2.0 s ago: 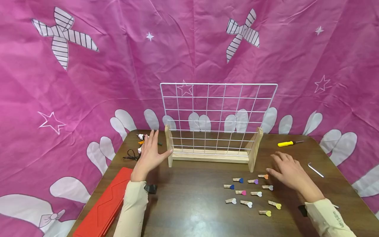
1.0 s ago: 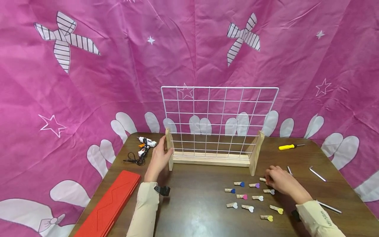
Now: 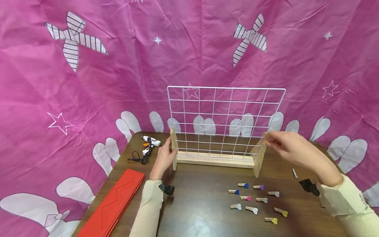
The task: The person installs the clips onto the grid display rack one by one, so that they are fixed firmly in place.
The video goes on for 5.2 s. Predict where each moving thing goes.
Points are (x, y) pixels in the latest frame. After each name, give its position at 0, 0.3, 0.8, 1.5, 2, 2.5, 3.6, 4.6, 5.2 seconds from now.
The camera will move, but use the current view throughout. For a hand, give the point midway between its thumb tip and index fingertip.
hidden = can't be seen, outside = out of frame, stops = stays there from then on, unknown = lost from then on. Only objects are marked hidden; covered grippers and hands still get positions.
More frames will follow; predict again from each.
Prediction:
orange heart clip: (265, 142) (250, 116) (202, 84) (169, 86) (169, 87) (168, 84) stops
blue heart clip: (243, 185) (243, 185) (243, 185) (243, 185) (243, 185) (243, 185) (243, 187) (240, 180) (222, 143)
right hand: (266, 145) (251, 116) (205, 79) (169, 81) (171, 81) (199, 91) (242, 182) (242, 180) (224, 143)

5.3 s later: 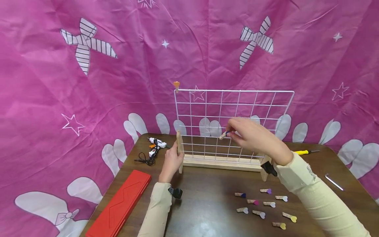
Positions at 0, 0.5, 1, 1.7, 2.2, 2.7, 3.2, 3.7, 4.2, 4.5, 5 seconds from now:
blue heart clip: (224, 135) (199, 95) (189, 87) stops
purple heart clip: (266, 191) (266, 191) (266, 191) (266, 191) (266, 191) (266, 191) (266, 191) (263, 189) (251, 168) (241, 138) (210, 91)
right hand: (227, 135) (204, 91) (191, 84) (201, 86) (233, 124) (256, 163) (265, 190) (267, 192) (253, 168) (243, 137) (212, 86)

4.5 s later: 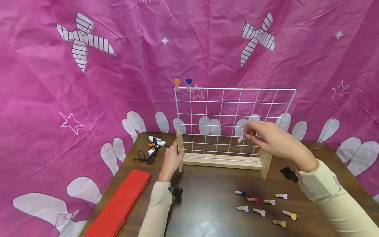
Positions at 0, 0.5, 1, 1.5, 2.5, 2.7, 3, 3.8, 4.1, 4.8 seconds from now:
purple heart clip: (243, 138) (211, 89) (199, 85) stops
dark blue heart clip: (241, 193) (241, 193) (241, 193) (241, 193) (241, 193) (241, 193) (241, 193) (241, 190) (242, 173) (227, 102)
right hand: (245, 137) (214, 84) (203, 78) (210, 80) (241, 168) (241, 179) (242, 190) (242, 190) (243, 172) (228, 98)

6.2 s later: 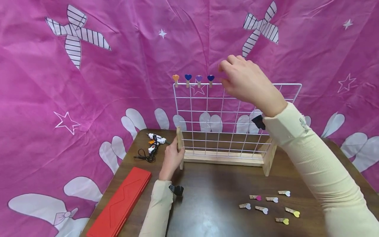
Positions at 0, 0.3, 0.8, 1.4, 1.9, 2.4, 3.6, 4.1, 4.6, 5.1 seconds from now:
white heart clip: (284, 193) (284, 193) (284, 193) (284, 193) (284, 192) (281, 185) (239, 87) (222, 82) stops
right hand: (223, 77) (239, 100) (257, 144) (278, 181) (285, 193) (281, 185) (242, 83) (224, 77) (225, 76) (246, 91)

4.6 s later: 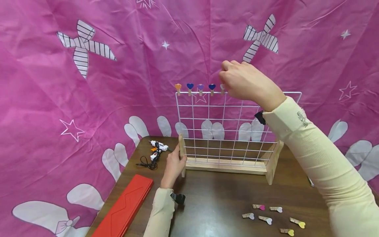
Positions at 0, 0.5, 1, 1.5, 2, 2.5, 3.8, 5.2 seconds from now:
white heart clip: (276, 209) (276, 209) (276, 209) (276, 209) (274, 208) (274, 204) (241, 89) (234, 88)
right hand: (225, 84) (246, 99) (261, 150) (269, 192) (278, 210) (276, 204) (245, 87) (259, 125)

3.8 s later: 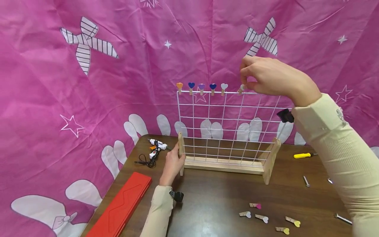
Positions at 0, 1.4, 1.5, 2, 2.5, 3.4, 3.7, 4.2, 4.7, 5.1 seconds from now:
pink heart clip: (256, 205) (256, 205) (256, 205) (256, 205) (256, 205) (257, 204) (261, 188) (265, 128) (250, 88) (247, 90)
right hand: (245, 87) (258, 125) (258, 133) (256, 180) (256, 203) (258, 206) (260, 189) (262, 126) (249, 83) (248, 85)

